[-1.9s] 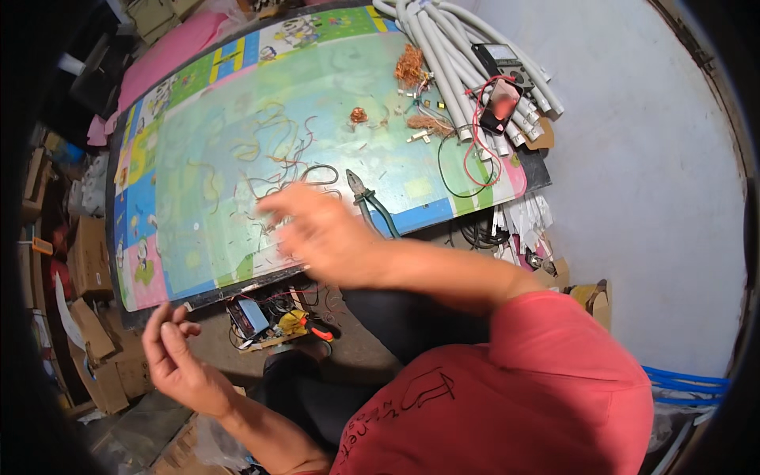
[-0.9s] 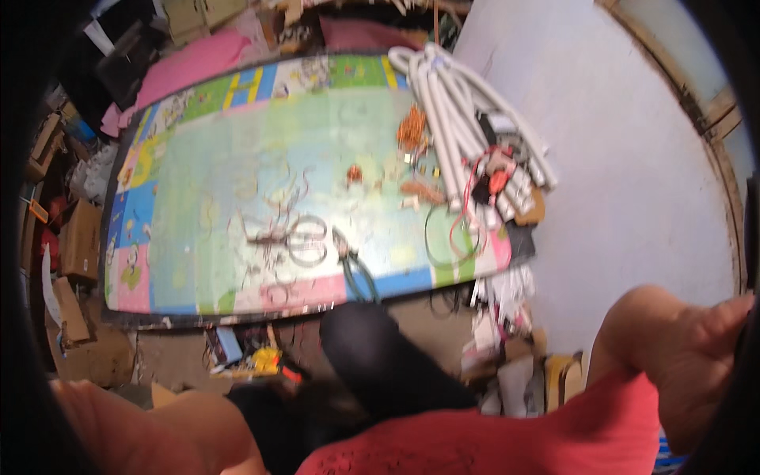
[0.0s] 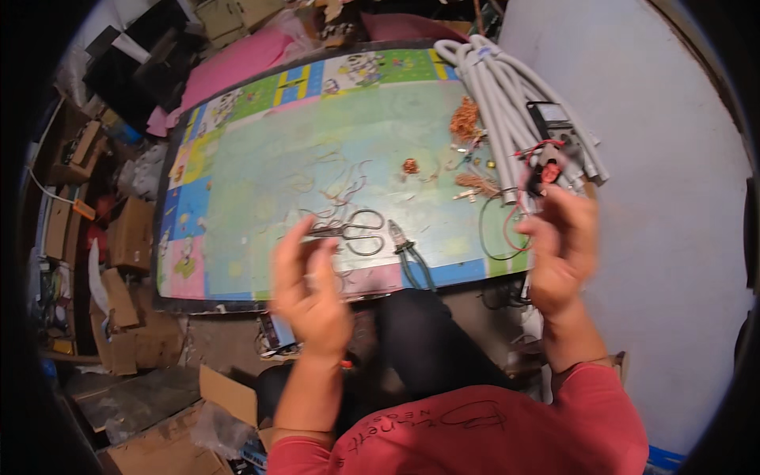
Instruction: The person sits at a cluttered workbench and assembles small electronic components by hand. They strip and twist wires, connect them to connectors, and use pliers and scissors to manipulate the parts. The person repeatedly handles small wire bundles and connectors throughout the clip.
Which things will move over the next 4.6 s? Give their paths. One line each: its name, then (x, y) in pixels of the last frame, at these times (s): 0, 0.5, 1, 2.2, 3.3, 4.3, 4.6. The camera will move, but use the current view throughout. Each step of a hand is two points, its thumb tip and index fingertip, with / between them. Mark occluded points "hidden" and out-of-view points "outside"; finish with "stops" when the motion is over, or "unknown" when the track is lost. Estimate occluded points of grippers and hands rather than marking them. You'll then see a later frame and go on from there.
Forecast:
left hand: (327, 257)/(304, 224) (343, 258)/(351, 222) (482, 249)/(474, 264) (499, 255)/(492, 254) (471, 282)/(465, 270) stops
right hand: (534, 227)/(545, 191) (444, 271)/(403, 257) (302, 347)/(315, 333) (259, 334)/(253, 319) (287, 348)/(278, 338) (295, 346)/(285, 335) (297, 345)/(286, 335)

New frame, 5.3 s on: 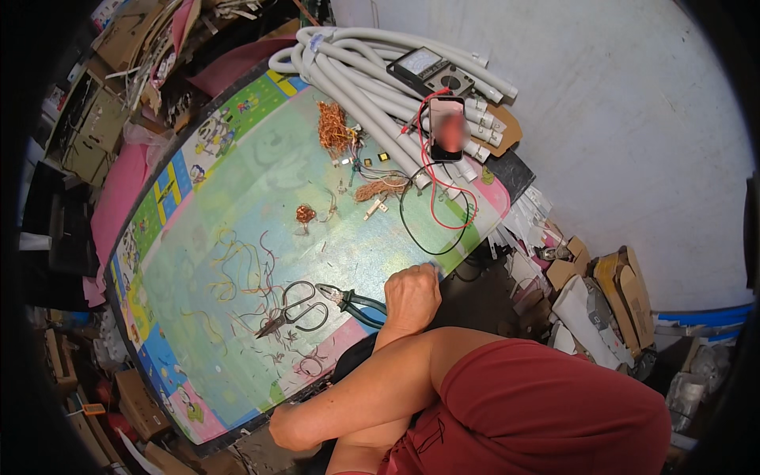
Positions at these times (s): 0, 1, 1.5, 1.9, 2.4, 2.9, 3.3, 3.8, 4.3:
small copper wire ball: (305, 214) (305, 214) (302, 203) (299, 193) (418, 171) (483, 218) (466, 218) (369, 210) (325, 203)
left hand: (438, 272)/(426, 279) (480, 274)/(468, 269) (446, 251)/(439, 252) (464, 267)/(464, 268) (471, 272)/(470, 268) (473, 297)/(468, 296) (469, 296)/(464, 297) (461, 284)/(458, 288) (495, 300)/(496, 290)
right hand: (313, 439)/(301, 433) (289, 308)/(281, 295) (292, 223)/(288, 218) (293, 209)/(290, 194) (407, 184)/(426, 180) (467, 228)/(468, 243) (443, 235)/(479, 232) (361, 222)/(367, 208) (413, 286)/(409, 281)

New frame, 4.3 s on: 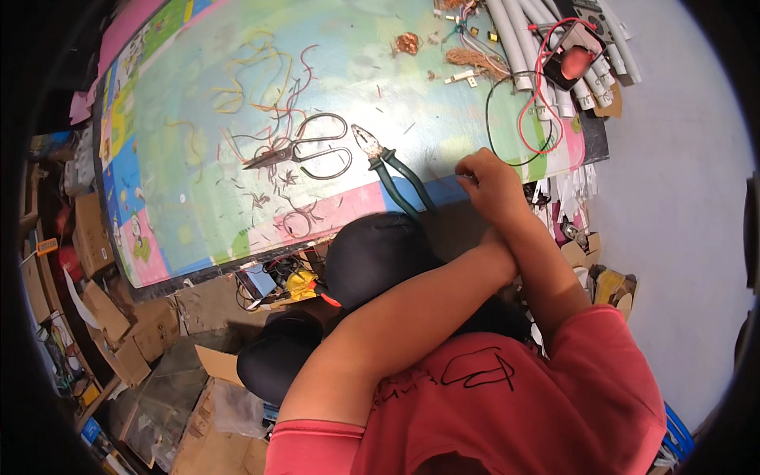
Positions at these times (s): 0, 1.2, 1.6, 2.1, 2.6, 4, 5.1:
thin copper wire strands: hidden (410, 78) (443, 107) (460, 116) (483, 129) (473, 115) (482, 105)
left hand: (529, 244)/(532, 234) (487, 205)/(485, 206) (454, 134)/(448, 129) (477, 144)/(479, 107) (478, 130)/(474, 151) (468, 104)/(471, 128) (482, 104)/(482, 138)
right hand: (463, 181)/(462, 172) (422, 89)/(444, 78) (436, 90)/(443, 96) (467, 132)/(467, 136) (487, 131)/(484, 133) (484, 118)/(474, 118) (503, 124)/(494, 117)

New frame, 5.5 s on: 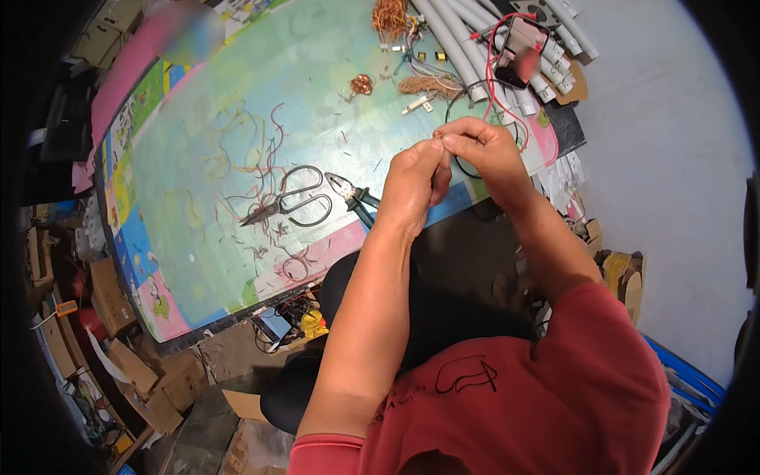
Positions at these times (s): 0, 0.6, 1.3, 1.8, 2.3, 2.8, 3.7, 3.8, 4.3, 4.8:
small copper wire ball: (361, 84) (361, 84) (361, 84) (361, 84) (361, 86) (354, 91) (360, 87) (360, 88) (358, 87) (371, 103)
thin copper wire strands: (437, 137) hidden hidden (424, 144) hidden hidden hidden hidden hidden hidden
left hand: (436, 141)/(443, 166) (440, 145)/(450, 166) (427, 152)/(440, 164) (425, 150)/(440, 153) (370, 144)/(376, 138) (369, 145)/(378, 137) (368, 142)/(378, 135) (370, 142)/(379, 135) (367, 142)/(375, 137) (376, 112)/(346, 114)
right hand: (448, 139)/(438, 133) (457, 156)/(447, 141) (437, 158)/(433, 141) (434, 148)/(428, 138) (363, 78)/(367, 78) (363, 100)/(359, 89) (369, 79)/(368, 72) (362, 80)/(367, 73) (357, 90)/(365, 76) (369, 105)/(379, 101)

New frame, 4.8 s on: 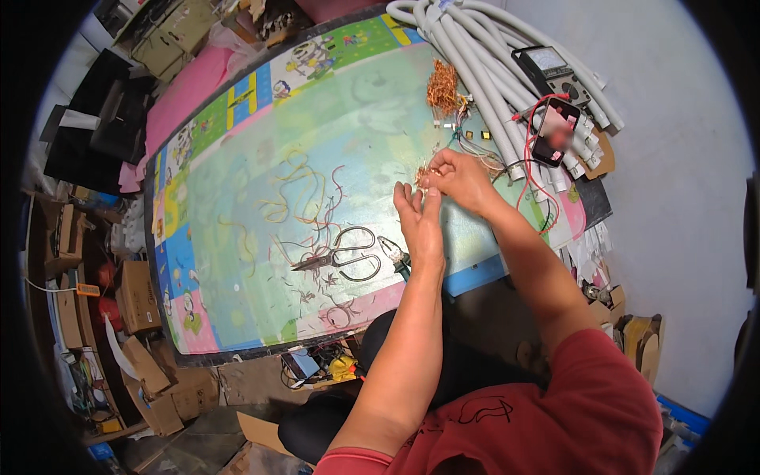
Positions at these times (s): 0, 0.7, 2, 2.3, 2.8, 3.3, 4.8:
small copper wire ball: (424, 178) (437, 199) (429, 200) (425, 198) (427, 201) (421, 209) hidden
left hand: (430, 188)/(401, 184) (433, 195)/(437, 187) (413, 198)/(422, 196) (414, 196)/(419, 194) (408, 193)/(425, 185) (403, 196)/(412, 189) (402, 189)/(417, 208)
right hand: (422, 179)/(431, 176) (459, 208)/(448, 191) (437, 217)/(436, 208) (432, 215)/(438, 211) (429, 217)/(428, 209) (425, 224)/(428, 221) (420, 210)/(418, 201)

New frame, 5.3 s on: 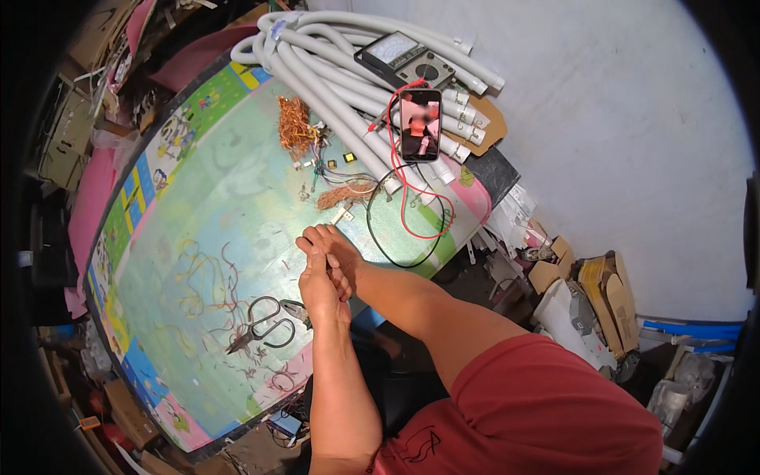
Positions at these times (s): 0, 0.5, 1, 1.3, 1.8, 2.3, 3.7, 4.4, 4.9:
left hand: (311, 240)/(331, 263) (320, 249)/(334, 265) (319, 248)/(332, 265) (313, 247)/(330, 265) (314, 247)/(330, 265) (315, 246)/(330, 266) (315, 248)/(330, 265) (318, 246)/(334, 264) (331, 251)/(339, 263)

